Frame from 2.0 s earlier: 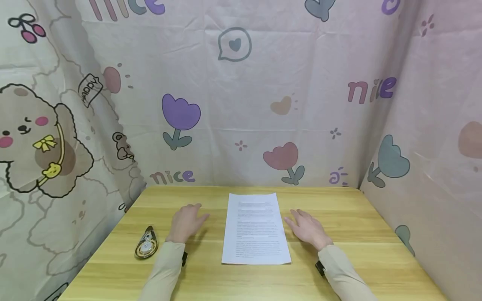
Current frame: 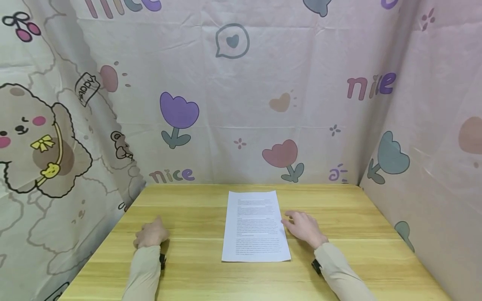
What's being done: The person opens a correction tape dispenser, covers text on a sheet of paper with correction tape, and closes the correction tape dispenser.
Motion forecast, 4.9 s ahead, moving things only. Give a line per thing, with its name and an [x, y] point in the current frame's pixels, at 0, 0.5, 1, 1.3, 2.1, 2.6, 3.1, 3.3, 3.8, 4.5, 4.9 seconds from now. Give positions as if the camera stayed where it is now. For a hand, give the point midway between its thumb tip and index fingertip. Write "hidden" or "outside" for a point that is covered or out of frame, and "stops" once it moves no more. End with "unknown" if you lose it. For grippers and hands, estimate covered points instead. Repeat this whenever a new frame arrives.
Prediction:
correction tape dispenser: hidden [181, 218] [197, 223] [211, 220] [245, 216] [252, 210] [257, 210] [257, 211] [258, 210] [262, 212] [266, 210]
small dark dispenser cap: [165, 217] [179, 209] [195, 204] [206, 202] [228, 207] [235, 207] [240, 208] [239, 210] [232, 209] [213, 207] [203, 213]
left hand: [155, 228] [177, 217] [194, 205] [207, 202] [230, 208] [235, 206] [239, 210] [240, 213] [234, 211] [217, 209] [203, 219]
right hand: [280, 219] [274, 220] [268, 219] [262, 220] [247, 218] [249, 209] [249, 207] [250, 209] [251, 209] [256, 211] [258, 210]

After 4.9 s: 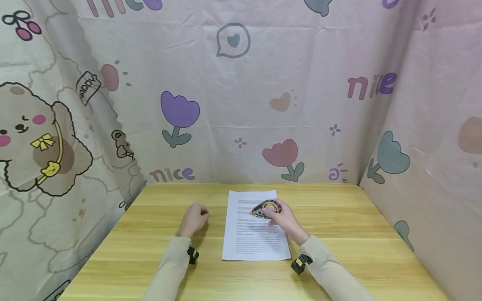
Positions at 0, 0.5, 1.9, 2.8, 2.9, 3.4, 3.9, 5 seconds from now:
correction tape dispenser: [267, 209] [266, 210] [263, 223] [257, 223] stops
small dark dispenser cap: [203, 212] hidden [199, 223] stops
left hand: [203, 218] [197, 224] [233, 231] [236, 236] stops
right hand: [258, 209] [258, 210] [254, 230] [249, 232] stops

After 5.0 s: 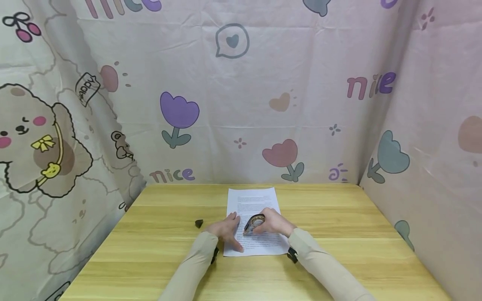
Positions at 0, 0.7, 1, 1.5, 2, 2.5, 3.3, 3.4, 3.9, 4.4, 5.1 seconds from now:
correction tape dispenser: [255, 223] [256, 223] [258, 223] [258, 223] [259, 223] [259, 223] [260, 222] [260, 222] [263, 222] stops
right hand: [250, 233] [252, 233] [253, 233] [253, 233] [254, 233] [255, 232] [256, 232] stops

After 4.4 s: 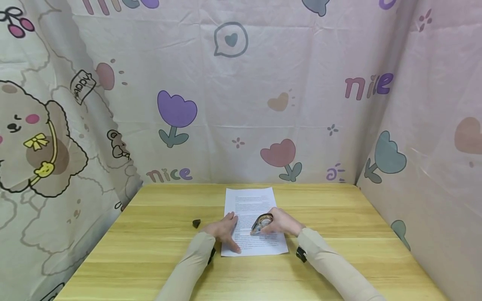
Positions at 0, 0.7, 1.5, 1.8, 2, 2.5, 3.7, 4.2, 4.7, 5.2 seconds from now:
right hand: [257, 232] [258, 233] [259, 232] [259, 230] [259, 229] [262, 231] [267, 232] stops

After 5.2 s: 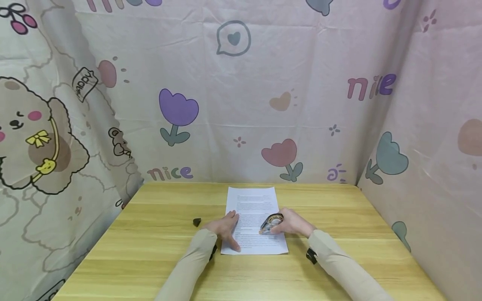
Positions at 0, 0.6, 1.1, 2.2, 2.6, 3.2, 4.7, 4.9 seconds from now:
correction tape dispenser: [272, 222] [272, 222] [273, 222] [277, 222] [277, 222] [280, 222] [283, 220] [282, 218]
right hand: [268, 232] [268, 232] [270, 231] [273, 232] [274, 231] [276, 231] [279, 230] [277, 227]

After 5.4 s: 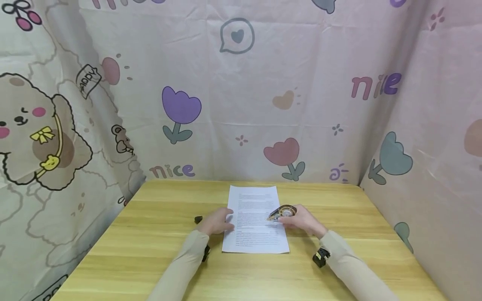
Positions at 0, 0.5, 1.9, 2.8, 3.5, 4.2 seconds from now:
correction tape dispenser: [283, 213] [280, 212] [275, 208] [265, 210] [261, 210] [254, 216]
small dark dispenser cap: [198, 219] hidden [211, 210] [235, 207] [245, 209] [242, 202]
left hand: [228, 223] [202, 221] [212, 214] [236, 211] [245, 213] [243, 207]
right hand: [276, 220] [273, 219] [268, 213] [258, 213] [253, 215] [249, 219]

